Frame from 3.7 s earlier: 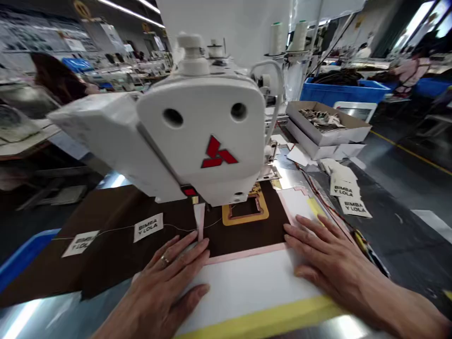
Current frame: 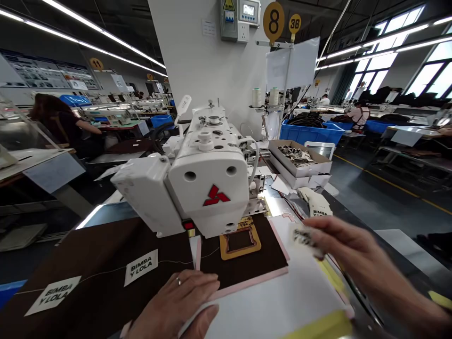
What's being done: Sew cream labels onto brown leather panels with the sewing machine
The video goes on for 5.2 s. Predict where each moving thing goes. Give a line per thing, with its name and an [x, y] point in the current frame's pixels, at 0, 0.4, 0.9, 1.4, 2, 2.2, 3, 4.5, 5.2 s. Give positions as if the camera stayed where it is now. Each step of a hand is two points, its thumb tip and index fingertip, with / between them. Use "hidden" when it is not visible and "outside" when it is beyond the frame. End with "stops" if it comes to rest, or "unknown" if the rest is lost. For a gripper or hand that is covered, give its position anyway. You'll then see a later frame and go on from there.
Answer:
cream BIMBA Y LOLA label: [306, 239] [245, 263] [242, 239] [239, 240] [236, 243] [235, 243] [235, 243] [235, 243] [233, 237]
brown leather panel: [240, 252] [235, 248] [244, 256] [245, 259] [243, 263] [243, 263] [241, 263] [241, 264] [236, 250]
left hand: [210, 304]/[220, 283] [244, 259]/[236, 282] [214, 266]/[221, 266] [228, 275]/[236, 249] [228, 272]/[235, 246] [228, 272]/[234, 244] [213, 277]/[224, 257] [211, 275]/[223, 256] [207, 269]/[217, 251]
right hand: [314, 232]/[305, 228] [248, 252]/[246, 255] [244, 233]/[245, 235] [243, 234]/[243, 235] [241, 243]/[244, 248] [241, 243]/[240, 247] [238, 240]/[239, 245] [238, 242]/[238, 245] [234, 231]/[240, 235]

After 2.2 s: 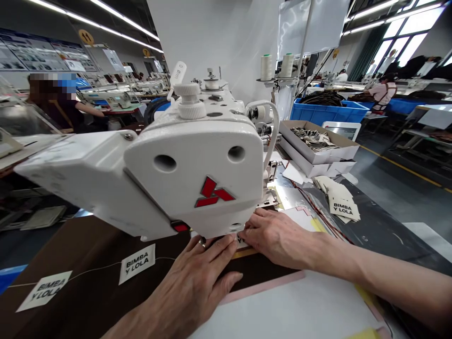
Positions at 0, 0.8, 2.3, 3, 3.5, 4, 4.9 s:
cream BIMBA Y LOLA label: [242, 241] [242, 240] [241, 240] [239, 232] [241, 229] [222, 244] hidden
brown leather panel: [251, 266] [249, 265] [248, 265] [242, 249] [241, 249] [223, 269] [229, 273]
left hand: [233, 273]/[240, 242] [216, 279]/[228, 257] [214, 277]/[228, 255] [210, 269]/[221, 249] [208, 277]/[219, 254] [176, 308]/[189, 275] [223, 273]/[238, 242]
right hand: [248, 241]/[247, 244] [245, 237]/[246, 242] [244, 239]/[245, 241] [240, 226]/[247, 230] [252, 225]/[250, 230] [258, 263]/[249, 257] [247, 262]/[241, 255]

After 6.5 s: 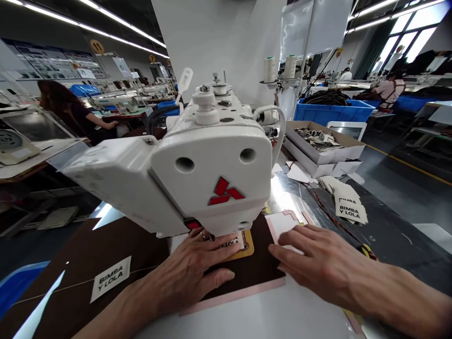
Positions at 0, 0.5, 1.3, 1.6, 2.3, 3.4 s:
cream BIMBA Y LOLA label: [230, 242] [230, 243] [231, 234] stops
brown leather panel: [240, 262] [240, 260] [240, 248] [238, 243] [233, 248] [248, 253]
left hand: [227, 272]/[241, 246] [227, 271]/[243, 247] [227, 257]/[239, 236] [226, 251]/[236, 231] [191, 267]/[199, 238] [217, 265]/[217, 253]
right hand: [285, 265]/[269, 252] [308, 241]/[295, 233] [310, 233]/[299, 227] [309, 234]/[299, 229] [311, 235]/[300, 232] [293, 258]/[284, 251]

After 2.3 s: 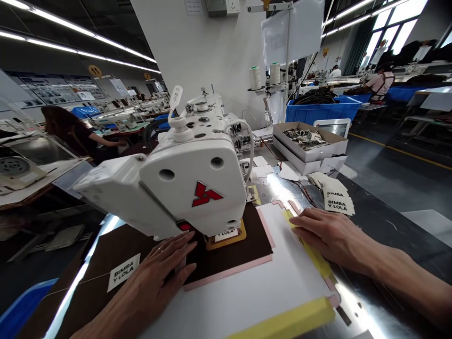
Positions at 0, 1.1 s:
brown leather panel: [230, 249] [243, 251]
left hand: [191, 269]/[197, 242] [215, 264]/[214, 254]
right hand: [299, 229]/[291, 228] [284, 251]/[276, 246]

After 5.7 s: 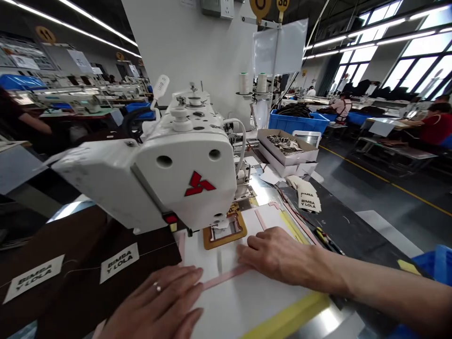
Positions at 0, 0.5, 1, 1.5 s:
left hand: [188, 306]/[202, 291] [235, 320]/[228, 262] [234, 312]/[227, 255] [239, 304]/[226, 250]
right hand: [253, 260]/[250, 263] [243, 315]/[225, 256] [246, 303]/[226, 248] [243, 307]/[223, 246]

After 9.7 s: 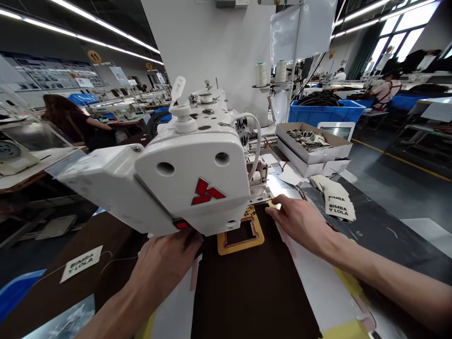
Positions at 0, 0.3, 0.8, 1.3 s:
brown leather panel: [247, 278] [249, 279] [249, 267] [243, 260]
left hand: [200, 240]/[196, 249] [216, 291]/[221, 248] [209, 284]/[212, 244] [205, 284]/[216, 256]
right hand: [272, 209]/[274, 211] [278, 267]/[266, 241] [278, 252]/[267, 231] [277, 253]/[265, 234]

